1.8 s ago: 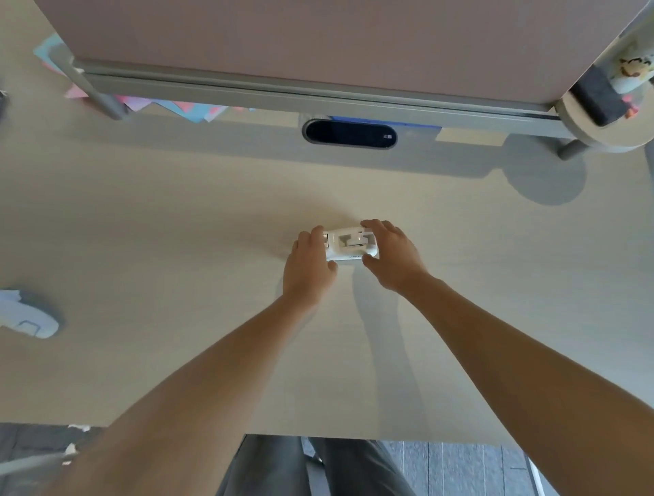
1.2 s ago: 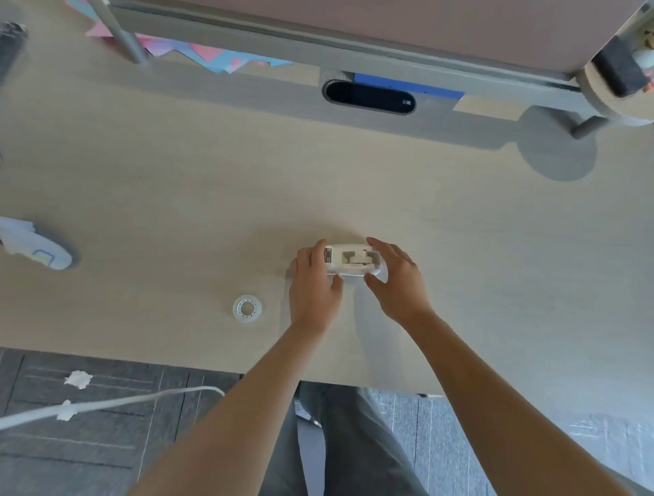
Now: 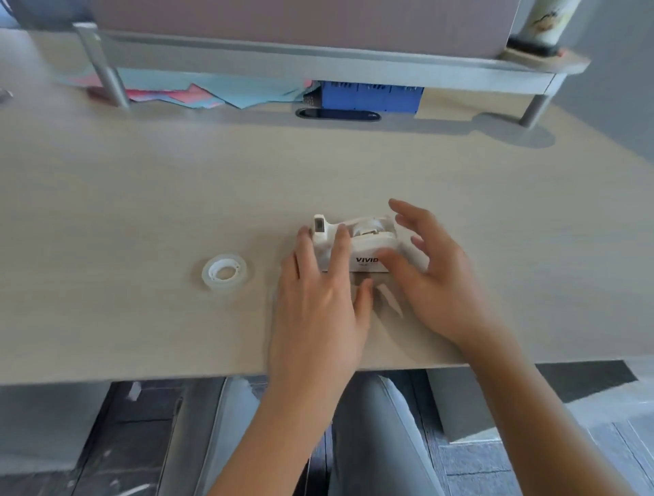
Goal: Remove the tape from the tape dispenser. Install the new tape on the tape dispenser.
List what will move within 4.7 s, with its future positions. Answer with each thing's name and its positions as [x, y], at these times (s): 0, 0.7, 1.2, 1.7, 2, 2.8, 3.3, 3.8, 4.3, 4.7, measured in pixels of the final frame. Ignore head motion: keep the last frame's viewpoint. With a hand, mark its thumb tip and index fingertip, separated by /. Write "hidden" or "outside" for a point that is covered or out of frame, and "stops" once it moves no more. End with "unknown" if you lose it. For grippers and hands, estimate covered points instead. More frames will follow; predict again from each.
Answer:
empty white tape roll: [370, 225] [368, 226] [414, 209] [384, 293] [382, 307] [384, 316] [416, 366] [339, 367] [273, 328] [277, 331]
small white spindle hub: [370, 232] [369, 231] [413, 210] [383, 288] [382, 299] [383, 299] [399, 322] [342, 325] [306, 272] [305, 278]
left hand: [367, 279]/[341, 227] [363, 276]/[338, 224] [358, 273]/[340, 231] [379, 289]/[379, 282] [381, 305]/[370, 287] [374, 312]/[384, 301] [388, 329]/[395, 330] [320, 325]/[329, 327] [273, 298]/[279, 300] [207, 303]/[214, 265]
right hand: [388, 249]/[391, 205] [378, 224]/[373, 224] [429, 203]/[420, 203] [401, 284]/[388, 276] [411, 306]/[390, 292] [404, 299]/[376, 291] [424, 330]/[404, 331] [343, 339]/[340, 325] [311, 269]/[311, 270] [311, 276]/[310, 275]

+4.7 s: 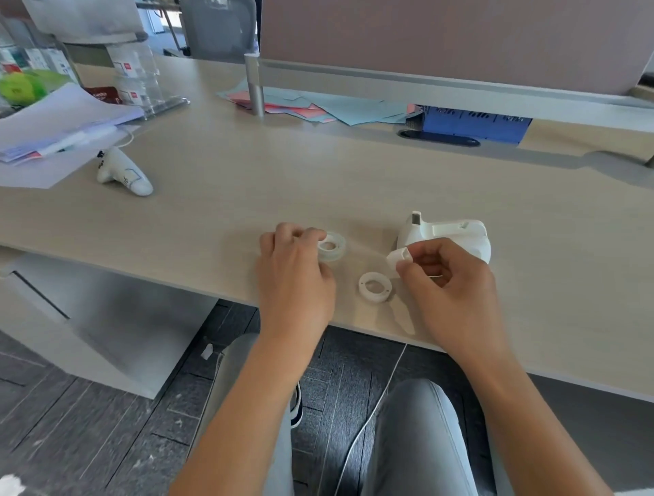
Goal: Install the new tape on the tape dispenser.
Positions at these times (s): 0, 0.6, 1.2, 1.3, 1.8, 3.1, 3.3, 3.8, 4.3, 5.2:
clear full tape roll: [329, 245] [399, 209] [497, 221] [500, 222] [501, 235] [494, 262] [499, 259] [503, 261] [500, 264] [497, 270]
small white spindle hub: [399, 260] [452, 234] [526, 224] [530, 226] [524, 238] [502, 263] [505, 260] [507, 260] [504, 265] [499, 270]
left hand: [313, 264]/[323, 236] [391, 213]/[400, 210] [480, 223]/[506, 223] [482, 226]/[510, 224] [487, 237]/[508, 234] [474, 254]/[506, 257] [488, 269]/[491, 258] [491, 270]/[491, 260] [488, 272]/[488, 262] [488, 275]/[485, 265]
right hand: [407, 256]/[406, 256] [462, 240]/[460, 227] [523, 247]/[540, 207] [524, 247]/[543, 208] [529, 254]/[541, 228] [509, 268]/[494, 255] [519, 271]/[506, 261] [535, 278]/[517, 260] [527, 277]/[512, 260] [521, 283]/[506, 267]

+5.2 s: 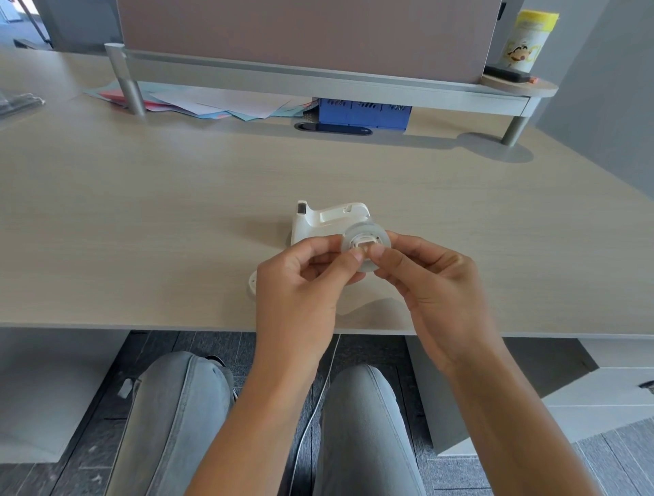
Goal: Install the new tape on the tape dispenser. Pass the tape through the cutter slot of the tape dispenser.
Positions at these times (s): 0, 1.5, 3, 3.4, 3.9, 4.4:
white tape dispenser: [328, 224] [335, 230] [333, 235] [333, 232] [351, 235] [351, 235]
clear full tape roll: [366, 246] [361, 198] [343, 214] [345, 211] [355, 207] [356, 209]
small white spindle hub: [365, 245] [360, 200] [343, 218] [344, 215] hidden hidden
left hand: [357, 252]/[355, 243] [362, 263]/[341, 234] [368, 268]/[334, 230] [362, 258]/[343, 224] [351, 190]/[339, 205] [336, 195]/[345, 204]
right hand: [379, 255]/[371, 242] [362, 200]/[365, 192] [366, 198]/[346, 198] [357, 208]/[356, 207] [381, 210]/[359, 203] [371, 207]/[353, 198]

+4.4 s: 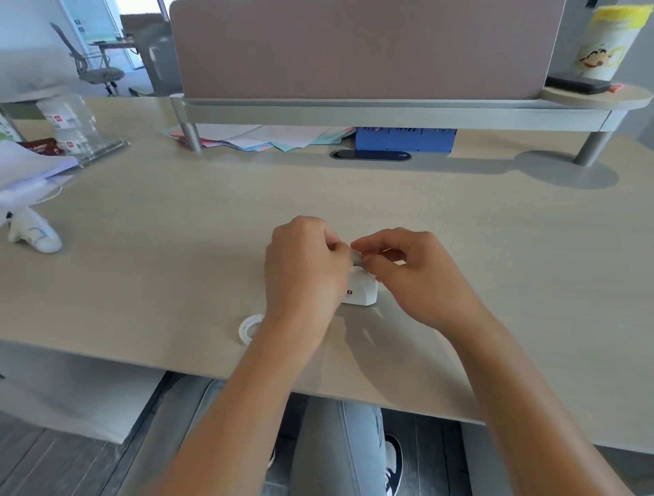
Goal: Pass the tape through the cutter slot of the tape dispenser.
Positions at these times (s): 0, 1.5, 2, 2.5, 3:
white tape dispenser: [353, 285] [324, 281] [322, 279] [316, 280] [326, 281]
clear full tape roll: [357, 258] hidden [343, 258] [342, 260] [340, 263]
left hand: [331, 247]/[341, 255] [250, 233]/[259, 236] [244, 246]/[252, 242] [236, 251]/[246, 246] [280, 271]/[292, 244]
right hand: [372, 257]/[355, 246] [324, 241]/[328, 243] [304, 239]/[329, 249] [298, 243]/[318, 234] [354, 275]/[372, 252]

